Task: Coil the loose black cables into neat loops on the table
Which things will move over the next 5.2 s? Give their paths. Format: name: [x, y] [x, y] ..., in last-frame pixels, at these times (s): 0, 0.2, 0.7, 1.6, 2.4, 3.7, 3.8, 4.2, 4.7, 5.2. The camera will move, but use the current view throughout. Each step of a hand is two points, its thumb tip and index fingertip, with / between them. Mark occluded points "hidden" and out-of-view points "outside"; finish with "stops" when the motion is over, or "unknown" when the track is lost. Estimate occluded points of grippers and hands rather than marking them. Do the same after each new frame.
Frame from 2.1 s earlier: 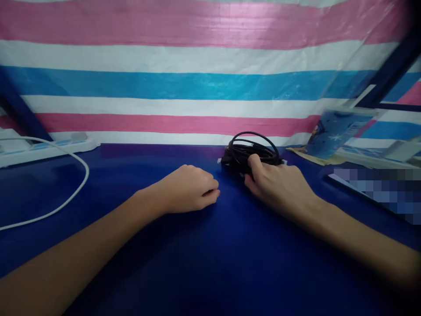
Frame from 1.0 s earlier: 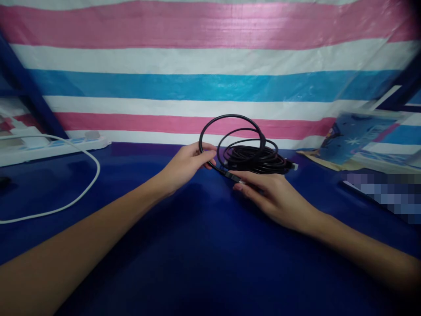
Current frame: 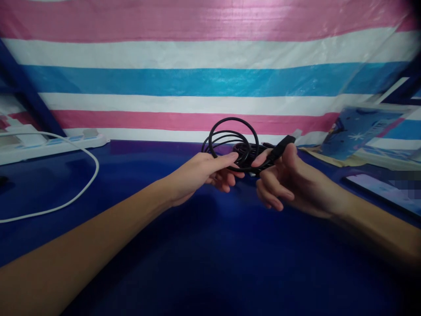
black HDMI cable: [237, 154] [236, 168] [233, 169] [229, 166] [237, 165] [235, 170] [238, 164] [254, 163] [272, 154] [252, 169]
left hand: [241, 153]/[243, 177] [225, 150]/[230, 163] [252, 153]/[254, 173] [251, 192]/[249, 199] [252, 168]/[245, 178] [226, 137]/[196, 158] [216, 127]/[209, 149] [233, 129]/[234, 154] [256, 161]/[248, 165] [274, 174]/[244, 198]
right hand: [283, 144]/[252, 166] [267, 159]/[269, 194] [251, 184]/[278, 207] [250, 185]/[242, 175] [260, 164]/[255, 178] [250, 237]/[231, 201] [235, 262]/[209, 193] [257, 200]/[229, 187] [362, 111]/[360, 181] [264, 182]/[288, 211]

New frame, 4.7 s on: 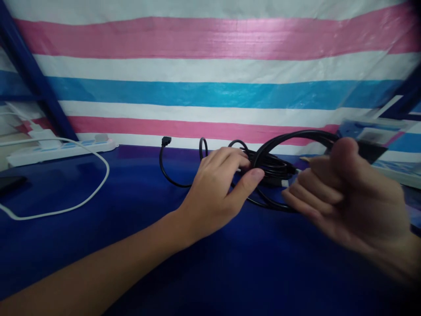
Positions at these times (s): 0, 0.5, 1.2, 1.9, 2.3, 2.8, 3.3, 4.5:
black HDMI cable: [273, 165] [255, 177] [262, 188] [259, 181] [255, 182] [263, 189] [267, 184] [260, 178]
left hand: [259, 171]/[252, 174] [275, 183]/[248, 203] [290, 207]/[260, 211] [285, 198]/[282, 183] [268, 197]/[261, 178] [290, 216]/[264, 230] [277, 193]/[263, 199] [269, 167]/[276, 185]
right hand: [344, 134]/[350, 191] [266, 189]/[288, 217] [253, 221]/[239, 183] [272, 194]/[256, 172] [259, 175]/[253, 176] [264, 192]/[276, 169] [270, 186]/[274, 185] [298, 155]/[315, 189]

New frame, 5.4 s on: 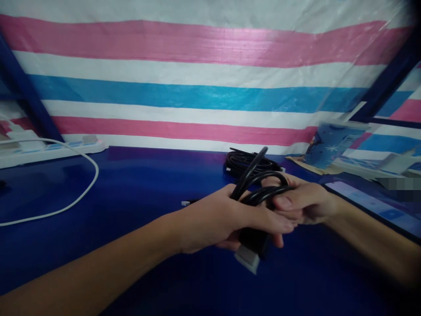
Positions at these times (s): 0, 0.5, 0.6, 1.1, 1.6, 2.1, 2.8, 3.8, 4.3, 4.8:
black HDMI cable: [258, 193] [241, 182] [237, 180] [237, 178] [245, 182] [230, 179] [229, 196] [224, 181] [216, 164] [229, 166]
left hand: [301, 227]/[286, 242] [251, 193]/[246, 203] [248, 190]/[243, 199] [241, 177]/[245, 175] [245, 180]/[247, 176] [230, 161]/[222, 159] [229, 171]/[230, 156] [221, 157]/[205, 166] [200, 141]/[194, 152] [209, 140]/[204, 155]
right hand: [269, 199]/[289, 209] [238, 182]/[240, 178] [243, 178]/[257, 144] [243, 170]/[244, 177] [250, 164]/[247, 172] [236, 173]/[237, 180] [235, 181]/[233, 180] [262, 156]/[237, 172] [239, 204]/[220, 164] [225, 206]/[204, 191]

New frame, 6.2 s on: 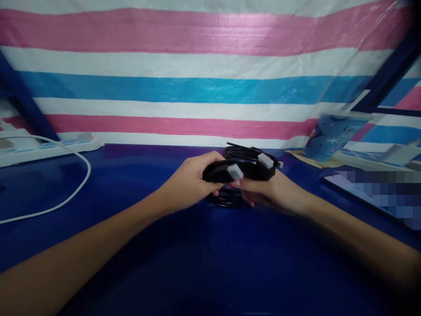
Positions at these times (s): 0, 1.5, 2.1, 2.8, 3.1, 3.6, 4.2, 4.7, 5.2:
black HDMI cable: [236, 178] [229, 178] [226, 172] [235, 175] [236, 177] [237, 193] [227, 175] [226, 185] [226, 184]
left hand: [228, 179]/[226, 176] [224, 195]/[221, 199] [231, 177]/[221, 184] [221, 175]/[233, 174] [222, 181]/[233, 173] [235, 212]/[235, 193] [230, 185]/[231, 180] [229, 172]/[222, 178] [224, 162]/[216, 168]
right hand: [227, 182]/[238, 192] [235, 197]/[228, 201] [230, 185]/[225, 182] [235, 181]/[234, 185] [233, 184]/[211, 161] [238, 191]/[213, 160] [223, 186]/[225, 186] [249, 138]/[226, 154] [226, 183]/[226, 178]

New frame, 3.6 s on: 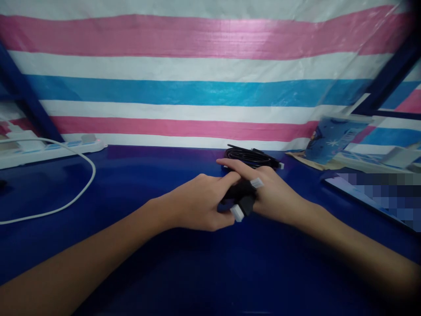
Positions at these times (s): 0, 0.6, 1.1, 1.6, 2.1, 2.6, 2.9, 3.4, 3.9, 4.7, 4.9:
black HDMI cable: [238, 195] [229, 177] [228, 187] [227, 186] [226, 171] [229, 183] [234, 178] [234, 192] [225, 192] [237, 172] [250, 197]
left hand: [237, 214]/[237, 195] [232, 188]/[233, 183] [231, 175]/[224, 180] [226, 165]/[218, 170] [214, 150]/[219, 154] [232, 183]/[224, 180] [253, 169]/[244, 172] [230, 220]/[221, 218] [220, 214]/[209, 219] [234, 184]/[195, 199] [234, 212]/[189, 211]
right hand: [239, 193]/[215, 162] [225, 188]/[226, 188] [250, 143]/[228, 157] [228, 185]/[227, 180] [251, 137]/[226, 158] [225, 181]/[228, 176] [242, 170]/[231, 167] [229, 191]/[218, 184] [229, 203]/[240, 209] [253, 168]/[277, 189] [293, 213]/[316, 253]

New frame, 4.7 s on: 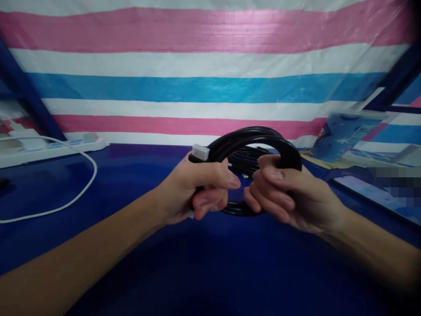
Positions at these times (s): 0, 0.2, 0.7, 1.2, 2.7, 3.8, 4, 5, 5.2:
black HDMI cable: [245, 170] [262, 198] [256, 195] [256, 208] [235, 180] [172, 158] [170, 158] [165, 160] [164, 161]
left hand: [242, 184]/[200, 200] [244, 215]/[193, 213] [260, 192]/[220, 212] [248, 264]/[203, 236] [236, 191]/[205, 199] [182, 154]/[173, 163] [187, 157]/[181, 160] [178, 175]/[169, 173] [180, 175]/[165, 178]
right hand: [263, 167]/[290, 190] [315, 219]/[342, 265] [279, 229]/[318, 234] [292, 272]/[312, 245] [237, 186]/[247, 192] [244, 182]/[239, 185] [245, 182]/[240, 186] [252, 172]/[244, 173] [249, 175]/[241, 176]

